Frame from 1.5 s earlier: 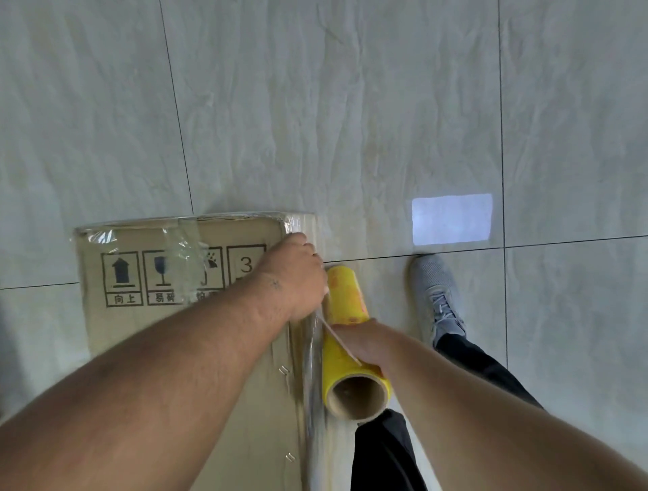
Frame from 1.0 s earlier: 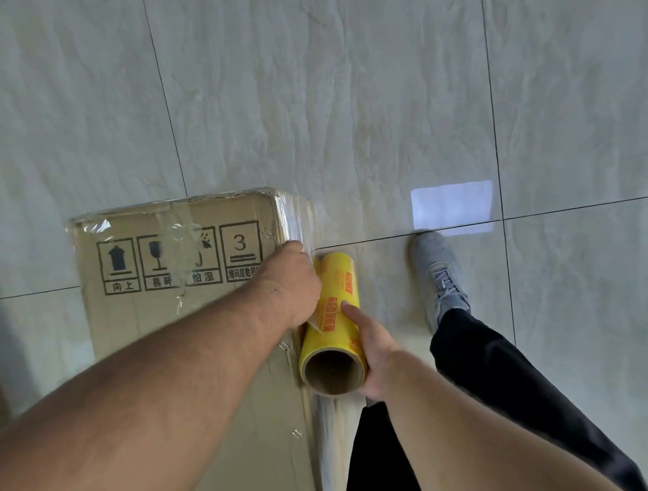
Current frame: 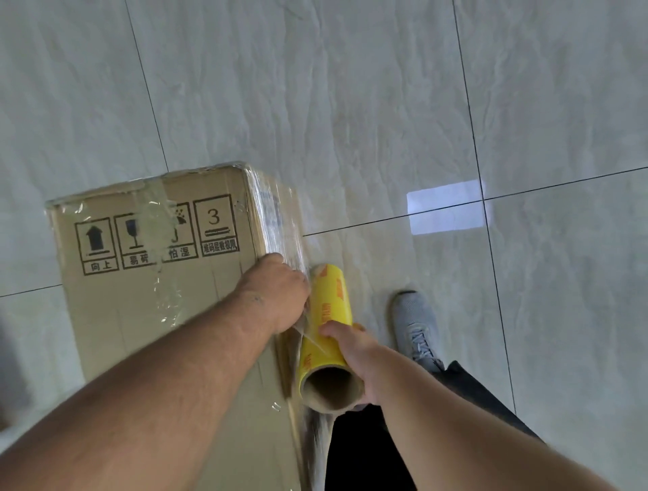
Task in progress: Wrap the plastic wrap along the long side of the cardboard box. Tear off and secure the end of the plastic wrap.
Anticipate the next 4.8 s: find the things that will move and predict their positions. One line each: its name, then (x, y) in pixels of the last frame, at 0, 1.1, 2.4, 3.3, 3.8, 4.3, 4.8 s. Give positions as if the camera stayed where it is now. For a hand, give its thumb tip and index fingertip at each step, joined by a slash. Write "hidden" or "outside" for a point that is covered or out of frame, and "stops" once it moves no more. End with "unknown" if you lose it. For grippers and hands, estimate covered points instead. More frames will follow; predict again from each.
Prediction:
yellow roll of plastic wrap: (328, 339) (338, 373) (354, 424) (337, 435) (340, 467) (330, 430) (339, 444)
left hand: (293, 291)/(296, 290) (296, 337)/(304, 336) (311, 381)/(321, 377) (330, 402)/(313, 387) (324, 441)/(326, 432) (334, 453)/(310, 438) (333, 446)/(319, 436)
right hand: (313, 323)/(332, 330) (317, 364)/(336, 367) (331, 409)/(355, 399) (318, 417)/(336, 421) (314, 419)/(324, 453) (333, 408)/(360, 409) (312, 437)/(301, 426)

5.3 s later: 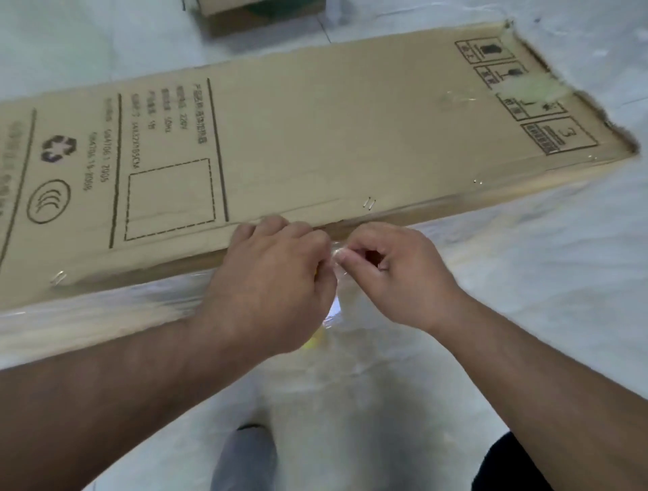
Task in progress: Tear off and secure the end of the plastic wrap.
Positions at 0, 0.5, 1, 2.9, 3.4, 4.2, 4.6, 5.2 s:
yellow roll of plastic wrap: (312, 309) (299, 327) (298, 309) (189, 314) (200, 356) (187, 363) (165, 356) (165, 356)
left hand: (326, 261)/(314, 269) (310, 291)/(301, 296) (318, 318)/(305, 265) (148, 345)/(91, 364) (191, 375)/(138, 393) (198, 381)/(149, 334) (393, 281)/(369, 279) (368, 248)/(348, 278)
right hand: (339, 248)/(352, 265) (369, 187)/(381, 221) (422, 243)/(428, 232) (373, 260)/(361, 277) (376, 263)/(371, 278) (378, 264)/(369, 272) (368, 285)/(347, 287) (367, 296)/(369, 296)

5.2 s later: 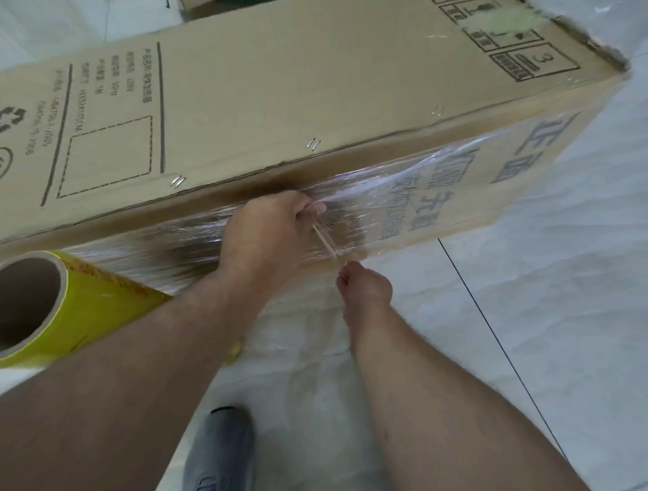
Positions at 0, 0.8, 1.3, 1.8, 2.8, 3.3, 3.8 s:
left hand: (321, 200)/(298, 231) (293, 186)/(302, 190) (299, 180)/(303, 185) (295, 175)/(289, 184) (294, 172)/(289, 184) (295, 178)/(284, 189) (276, 162)/(267, 175)
right hand: (344, 268)/(347, 268) (334, 272)/(331, 268) (329, 261)/(325, 261) (337, 237)/(321, 243) (348, 224)/(314, 223) (335, 238)/(326, 253) (295, 199)/(307, 215)

